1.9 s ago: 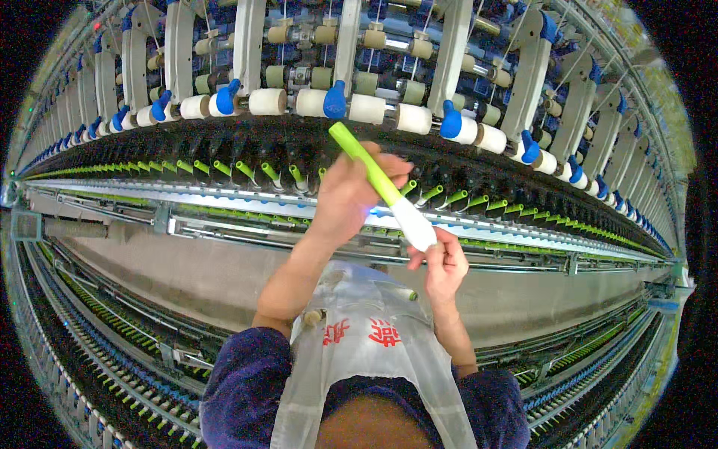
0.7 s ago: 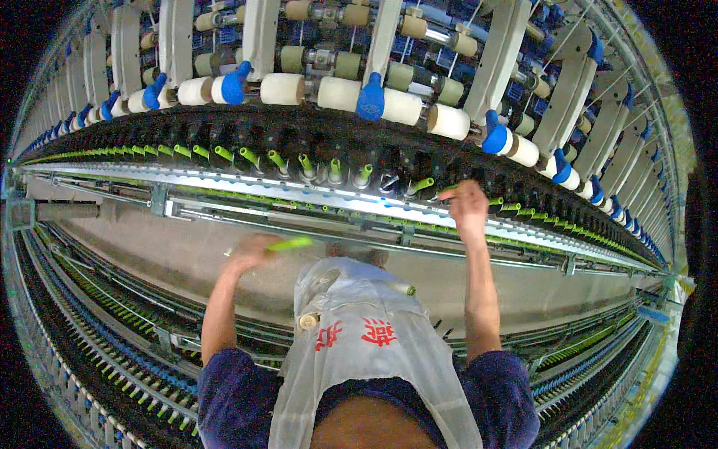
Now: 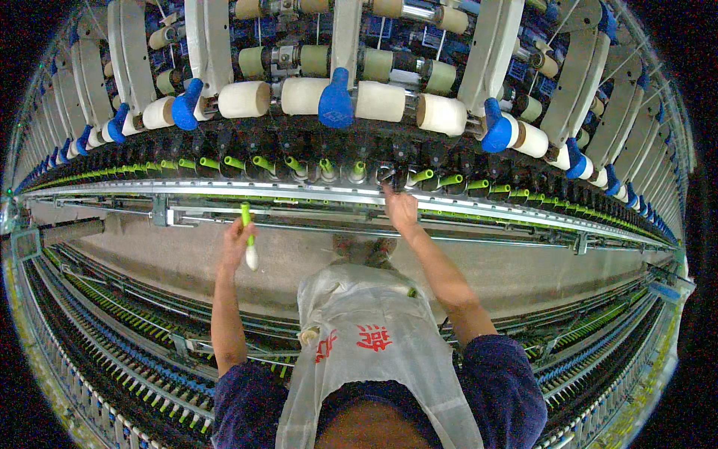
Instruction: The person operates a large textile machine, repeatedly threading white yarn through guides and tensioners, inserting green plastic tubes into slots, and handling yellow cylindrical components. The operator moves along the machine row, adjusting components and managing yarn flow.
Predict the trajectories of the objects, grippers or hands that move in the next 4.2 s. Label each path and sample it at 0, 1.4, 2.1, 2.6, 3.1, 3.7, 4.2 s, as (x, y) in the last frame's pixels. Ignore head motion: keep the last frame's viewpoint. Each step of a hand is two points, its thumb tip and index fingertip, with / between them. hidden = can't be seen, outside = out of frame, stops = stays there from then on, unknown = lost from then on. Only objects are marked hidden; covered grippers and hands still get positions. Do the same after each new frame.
green tube with white yarn: (248, 236) (332, 196) (347, 169) (347, 169) hidden hidden hidden
left hand: (246, 222)/(249, 215) (327, 199)/(326, 185) (371, 207)/(371, 214) (377, 229)/(374, 233) (430, 156)/(430, 141) (448, 264)/(443, 264) (424, 250)/(419, 245)
right hand: (387, 195)/(384, 181) (393, 173)/(396, 169) (437, 189)/(427, 179) (412, 197)/(413, 200) (470, 76)/(463, 52) (467, 256)/(469, 256) (472, 348)/(476, 348)

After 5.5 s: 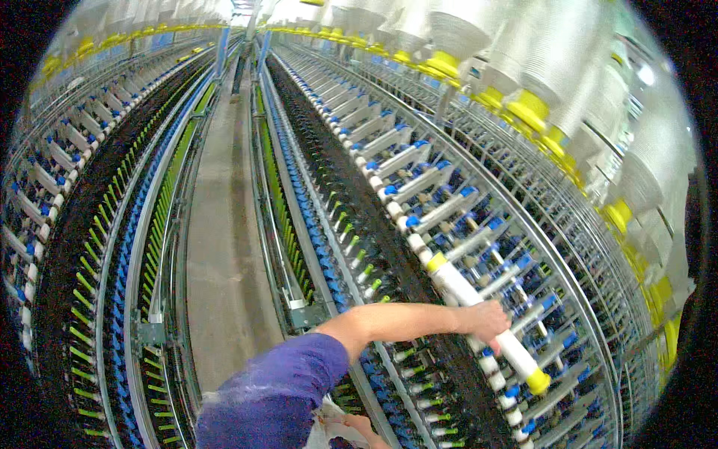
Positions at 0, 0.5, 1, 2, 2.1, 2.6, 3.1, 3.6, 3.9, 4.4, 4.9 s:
long yellow bobbin tube: (487, 322) (233, 151) (212, 108) (218, 86) (219, 84) (224, 76) (220, 76) (243, 67) (245, 65) (241, 52) (228, 56)
white fiber roving: (487, 322) (230, 159) (211, 114) (217, 88) (219, 86) (224, 78) (222, 77) (233, 72) hidden hidden hidden
left hand: (490, 355)/(494, 325) (279, 158)/(273, 133) (215, 86)/(224, 86) (220, 82)/(224, 85) (221, 79)/(225, 83) (222, 74)/(224, 75) (224, 85)/(223, 87) (236, 80)/(238, 83) (232, 86)/(232, 87) (225, 83)/(226, 86) (230, 62)/(228, 62)
right hand: (340, 427)/(344, 425) (277, 319)/(281, 322) (262, 175)/(263, 181) (230, 91)/(230, 93) (231, 89)/(231, 90) (226, 77)/(226, 76) (226, 89)/(225, 88) (242, 77)/(239, 77) (246, 70)/(243, 70) (243, 62)/(242, 62) (242, 64)/(243, 65)

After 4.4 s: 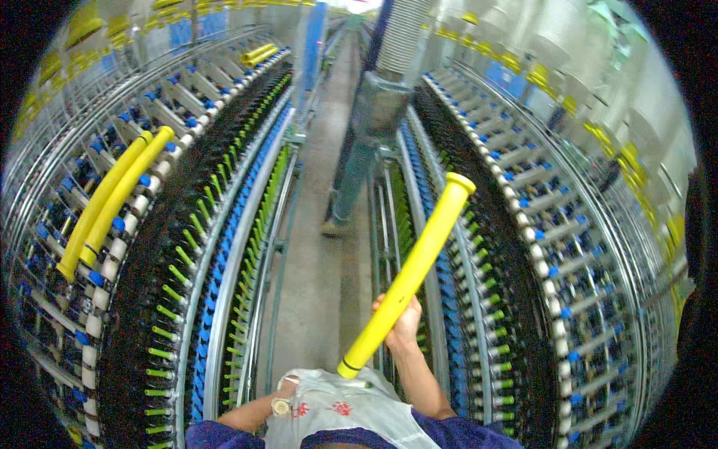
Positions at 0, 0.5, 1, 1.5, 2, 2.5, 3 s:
long yellow bobbin tube: (408, 278) (303, 201) (232, 181) (218, 174) (234, 133) (235, 113) (243, 235)
pair of yellow bobbin tubes: (259, 54) (259, 54) (259, 54) (259, 54) (255, 55) (239, 62) (221, 215)
left hand: (312, 398)/(314, 384) (323, 233)/(313, 222) (256, 180)/(243, 181) (238, 165)/(224, 172) (253, 128)/(242, 133) (255, 107)/(236, 109) (236, 235)/(212, 245)
right hand: (403, 290)/(396, 289) (392, 266)/(398, 273) (318, 198)/(311, 202) (267, 93)/(258, 86) (253, 72)/(241, 56) (248, 77)/(228, 63) (197, 217)/(162, 216)

